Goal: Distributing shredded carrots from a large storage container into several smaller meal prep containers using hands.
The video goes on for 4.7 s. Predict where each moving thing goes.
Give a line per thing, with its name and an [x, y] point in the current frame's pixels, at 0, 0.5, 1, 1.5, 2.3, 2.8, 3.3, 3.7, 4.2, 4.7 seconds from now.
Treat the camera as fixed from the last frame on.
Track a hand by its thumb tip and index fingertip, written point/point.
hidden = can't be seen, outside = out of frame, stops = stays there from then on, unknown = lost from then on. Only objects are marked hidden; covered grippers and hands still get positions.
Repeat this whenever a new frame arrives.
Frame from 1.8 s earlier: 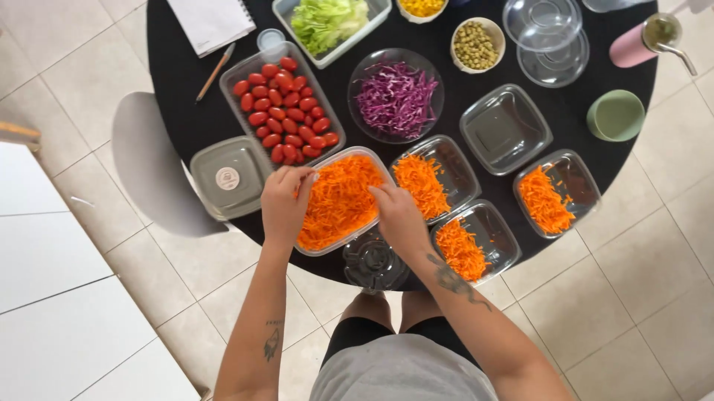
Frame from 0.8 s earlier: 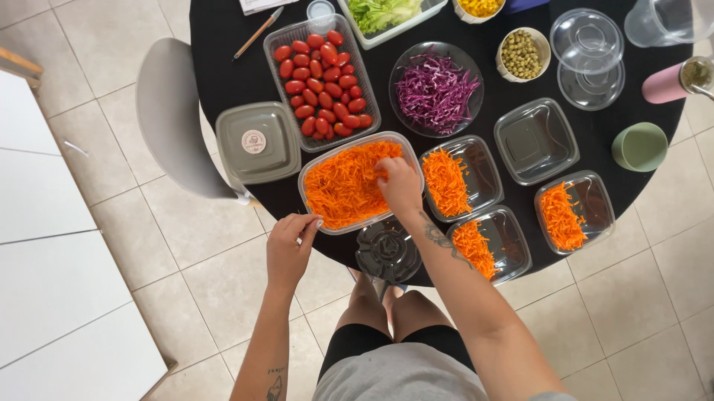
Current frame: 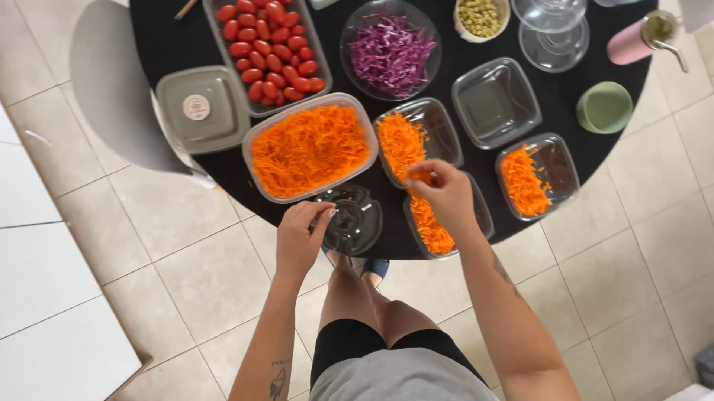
pinch of shredded carrots: [419, 178] [435, 203] hidden hidden hidden hidden hidden hidden hidden hidden
pinch of shredded carrots: hidden hidden hidden hidden hidden hidden hidden [315, 139] [363, 144] [433, 206]
left hand: [333, 210]/[332, 207] [428, 210]/[436, 198] [439, 224]/[445, 219] [448, 225]/[448, 223] [440, 202]/[445, 199] [431, 209]/[428, 203] [410, 241]/[407, 232] [342, 260]/[342, 254] [342, 244]/[342, 242] [426, 217]/[430, 207]
right hand: [411, 186]/[410, 171] [435, 229]/[439, 207] [445, 245]/[443, 233] [458, 257]/[445, 241] [461, 258]/[449, 244] [453, 245]/[453, 233] [408, 201]/[404, 188] [316, 145]/[311, 138] [357, 151]/[355, 138] [435, 224]/[436, 205]

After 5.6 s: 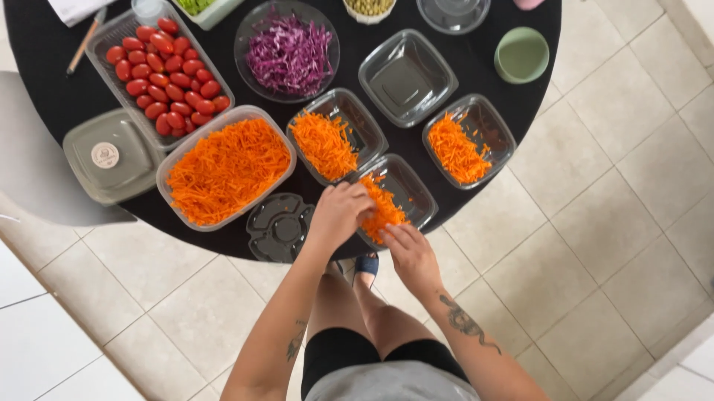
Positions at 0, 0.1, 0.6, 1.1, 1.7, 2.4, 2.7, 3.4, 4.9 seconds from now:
pinch of shredded carrots: hidden hidden hidden hidden hidden hidden hidden [234, 162] [454, 128]
left hand: [376, 214]/[370, 212] [376, 207]/[371, 207] [351, 197]/[354, 189] [348, 205]/[345, 198] [371, 205]/[368, 205] [358, 233]/[358, 232] [334, 266]/[344, 246] [265, 293]/[267, 300] [447, 130]/[452, 123]
right hand: [390, 241]/[382, 234] [389, 243]/[381, 232] [397, 222]/[394, 204] [393, 210]/[389, 193] [384, 208]/[385, 201] [389, 209]/[389, 200] [404, 229]/[381, 206] [238, 163]/[231, 164] [467, 137]/[460, 125]

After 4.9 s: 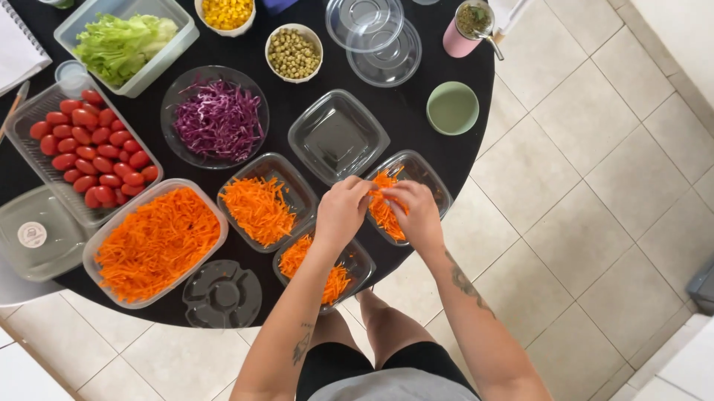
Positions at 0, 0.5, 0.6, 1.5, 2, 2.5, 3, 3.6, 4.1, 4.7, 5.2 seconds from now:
left hand: [369, 199]/[373, 192] [388, 191]/[388, 188] [388, 192]/[387, 190] [392, 199]/[396, 193] [382, 221]/[382, 189] [373, 218]/[386, 181] [369, 239]/[373, 230] [282, 340]/[283, 338] [192, 285]/[196, 262] [194, 275]/[202, 255] outside
right hand: [392, 201]/[383, 191] [391, 211]/[386, 199] [400, 223]/[395, 211] [384, 258]/[392, 219] [376, 257]/[382, 210] [375, 261]/[379, 213] [404, 213]/[394, 196] [226, 262]/[218, 215] [223, 197]/[245, 179] [240, 209]/[237, 200] outside

